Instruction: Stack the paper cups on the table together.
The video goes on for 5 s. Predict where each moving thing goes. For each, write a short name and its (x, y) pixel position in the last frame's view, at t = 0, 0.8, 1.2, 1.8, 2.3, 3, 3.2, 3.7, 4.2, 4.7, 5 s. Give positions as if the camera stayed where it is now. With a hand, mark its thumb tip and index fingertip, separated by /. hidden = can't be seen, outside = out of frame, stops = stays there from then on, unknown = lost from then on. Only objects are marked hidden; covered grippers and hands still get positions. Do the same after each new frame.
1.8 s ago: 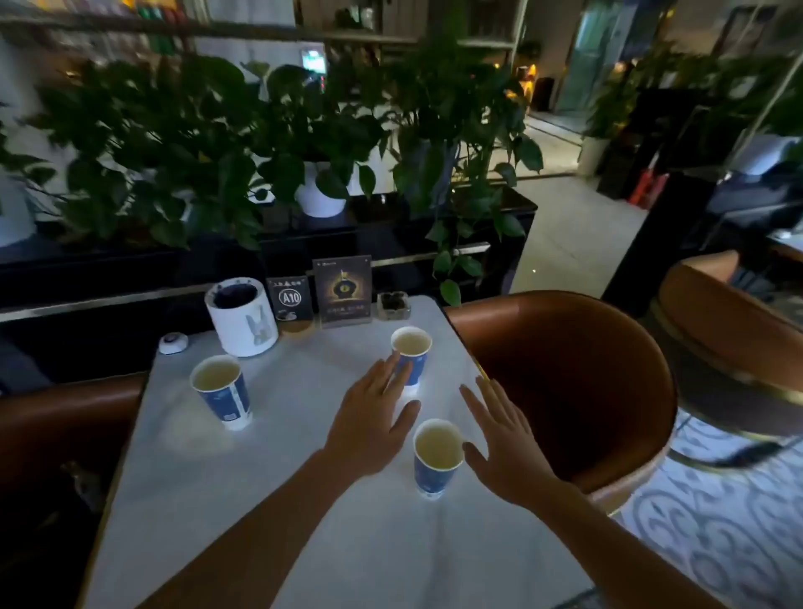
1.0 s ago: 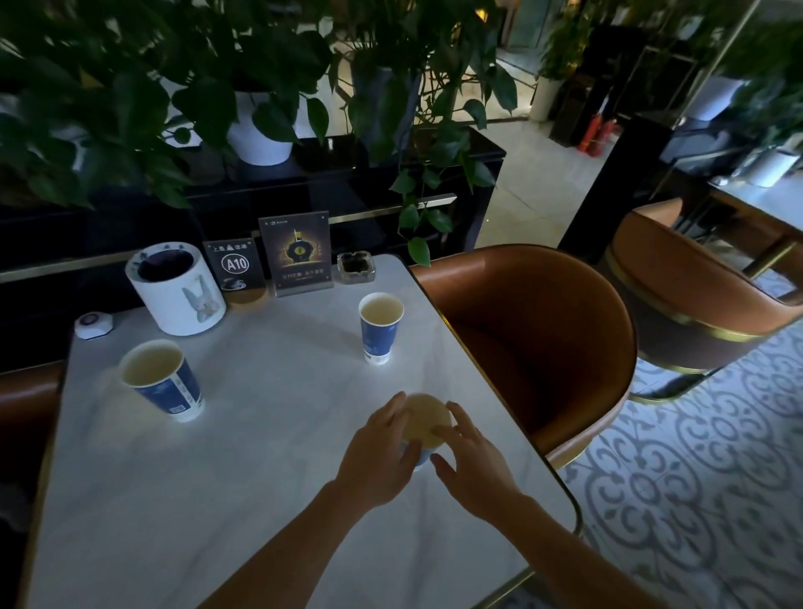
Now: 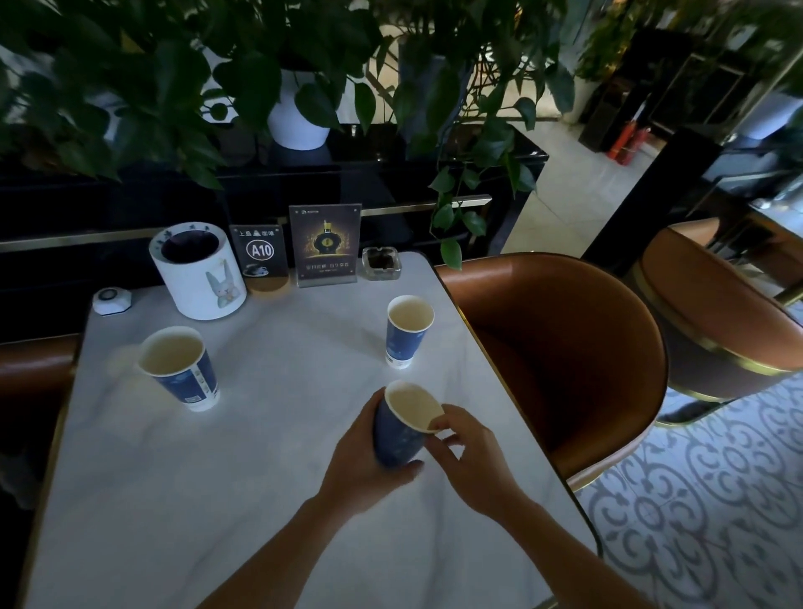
blue and white paper cup: (401, 429) (372, 400) (358, 399) (328, 414) (326, 447) (314, 528) (309, 531) (302, 539) (298, 517) (297, 503) (297, 501)
blue and white paper cup: (406, 330) (406, 330) (406, 330) (401, 332) (400, 346) (370, 404) (371, 420) (344, 441) (325, 437) (316, 433) (315, 432)
left hand: (428, 458)/(401, 398) (386, 425)/(366, 378) (368, 421)/(349, 382) (338, 432)/(320, 410) (339, 468)/(321, 442) (342, 545)/(323, 506) (334, 552)/(318, 509) (323, 556)/(319, 512) (316, 529)/(314, 491) (315, 512)/(313, 477) (318, 506)/(314, 473)
right hand: (425, 435)/(427, 421) (396, 395)/(396, 384) (408, 329)/(416, 310) (389, 320)/(409, 284) (392, 336)/(412, 304) (399, 373)/(391, 354) (391, 387)/(378, 367) (353, 414)/(334, 395) (327, 433)/(302, 416) (307, 444)/(287, 425) (306, 449)/(287, 431)

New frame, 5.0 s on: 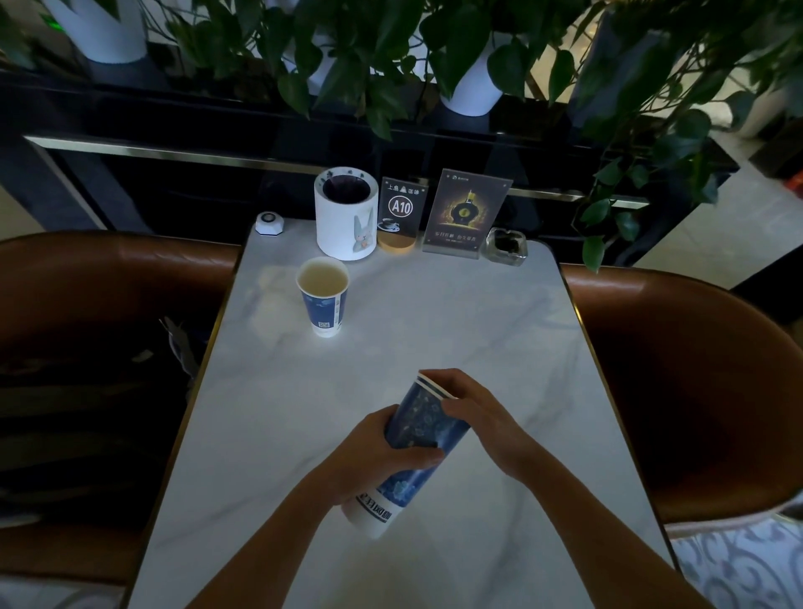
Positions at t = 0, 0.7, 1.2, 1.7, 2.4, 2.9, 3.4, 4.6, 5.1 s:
blue and white paper cup: (412, 445) (375, 431) (320, 400) (293, 392) (296, 412) (321, 445) (363, 464) (412, 489) (422, 491)
blue and white paper cup: (435, 389) (392, 377) (328, 355) (296, 348) (301, 367) (336, 396) (388, 419) (442, 448) (449, 448)
blue and white paper cup: (324, 296) (324, 296) (324, 296) (321, 295) (360, 325) (399, 331) (418, 384) (448, 435) (454, 437)
left hand: (442, 455)/(432, 425) (402, 440)/(395, 414) (342, 398)/(325, 387) (315, 391)/(295, 379) (322, 412)/(299, 399) (349, 452)/(321, 431) (389, 489)/(363, 451) (436, 524)/(417, 468) (447, 525)/(429, 475)
right hand: (439, 401)/(421, 380) (386, 389)/(376, 368) (340, 331)/(333, 330) (321, 301)/(321, 293) (381, 309)/(381, 305) (435, 315)/(434, 314) (421, 334)/(428, 361) (416, 403)/(422, 395) (441, 409)/(433, 409)

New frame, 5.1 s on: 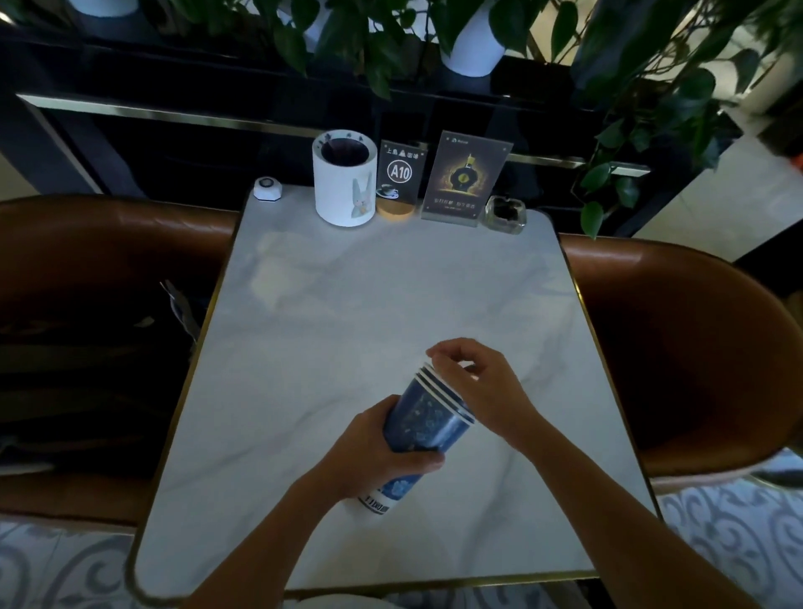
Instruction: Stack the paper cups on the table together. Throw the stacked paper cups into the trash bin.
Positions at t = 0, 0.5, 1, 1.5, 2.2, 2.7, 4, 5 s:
blue and white paper cup: (418, 433) (451, 450) (490, 471) (645, 543) outside outside (668, 607) outside
blue and white paper cup: (444, 394) (479, 419) (523, 446) (685, 544) outside outside (669, 606) outside
blue and white paper cup: (449, 387) (481, 415) (523, 445) (672, 540) outside outside (667, 606) outside
left hand: (442, 462)/(425, 419) (465, 487)/(452, 439) (500, 513)/(483, 460) (611, 584)/(587, 510) outside outside (626, 599)/(618, 598) outside
right hand: (437, 356)/(429, 356) (459, 388)/(449, 380) (500, 410)/(492, 420) (603, 478)/(591, 479) outside outside outside/(637, 608) outside

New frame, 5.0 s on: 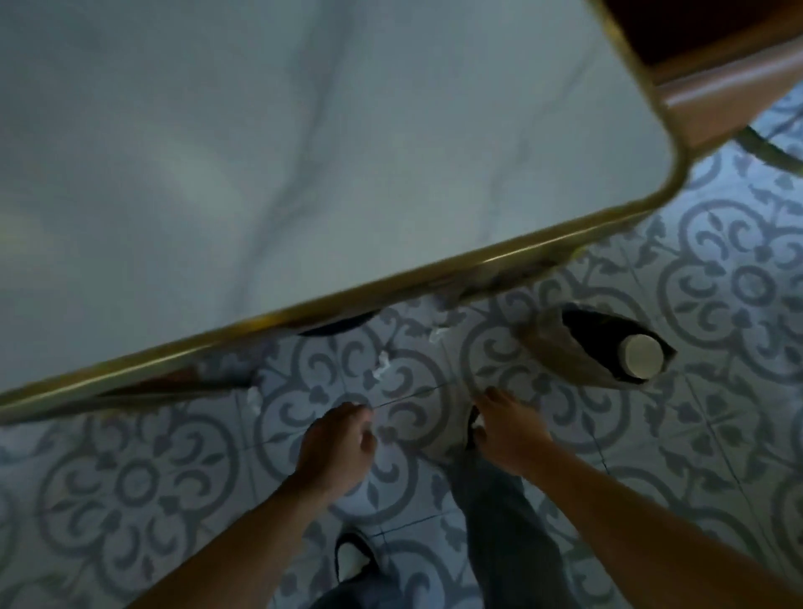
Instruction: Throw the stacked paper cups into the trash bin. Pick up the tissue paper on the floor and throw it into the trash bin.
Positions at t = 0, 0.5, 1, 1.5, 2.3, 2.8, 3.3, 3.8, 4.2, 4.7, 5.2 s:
crumpled white tissue: (255, 399) (255, 405) (255, 409) (255, 411) (252, 397) (250, 397) (258, 397) (280, 387) (278, 382) (302, 392) (310, 383)
crumpled white tissue: (383, 365) (383, 365) (383, 365) (383, 365) (379, 370) (376, 366) (351, 360) (341, 354) (327, 351) (302, 374) (305, 364)
left hand: (373, 424)/(374, 415) (264, 414)/(265, 408) (261, 401)/(261, 394) (247, 412)/(244, 404) (278, 414)/(263, 397) (271, 413)/(252, 403) (266, 401)/(256, 393) (280, 383)/(284, 379) (270, 367)/(288, 368) (300, 357)/(326, 368) (303, 357)/(319, 365)
right hand: (472, 423)/(471, 390) (361, 386)/(351, 369) (342, 338)/(335, 330) (355, 360)/(347, 349) (391, 387)/(374, 369) (389, 382)/(373, 364) (371, 377)/(348, 361) (367, 375)/(340, 359) (359, 372)/(327, 360) (334, 400)/(304, 393) (336, 392)/(310, 388)

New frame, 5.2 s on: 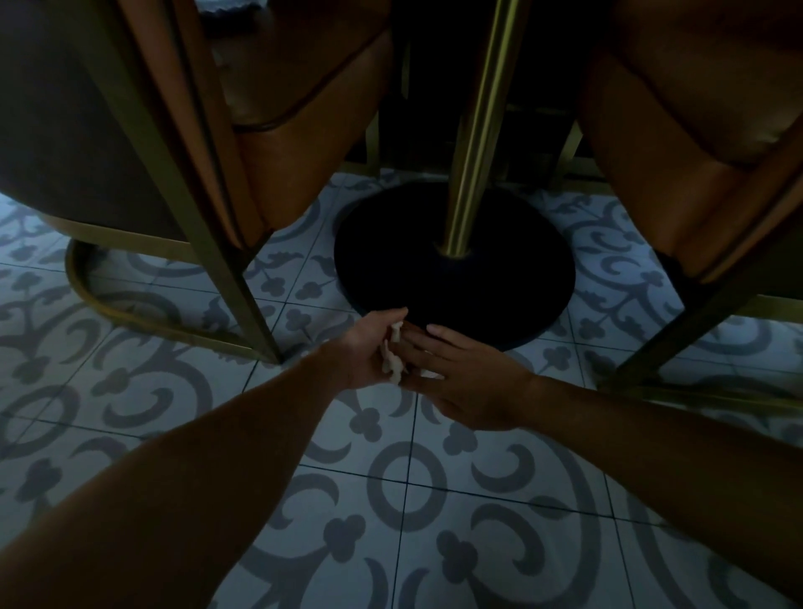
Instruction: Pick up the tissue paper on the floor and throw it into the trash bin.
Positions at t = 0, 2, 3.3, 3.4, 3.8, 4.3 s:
crumpled white tissue: (393, 364) (411, 352) hidden hidden hidden outside
crumpled white tissue: (397, 335) (428, 340) hidden hidden outside outside
small white tissue scrap: hidden (567, 399) (773, 195) outside outside outside
left hand: (407, 312)/(427, 335) (407, 293)/(444, 322) unknown
right hand: (431, 396)/(394, 365) (584, 409)/(586, 406) unknown

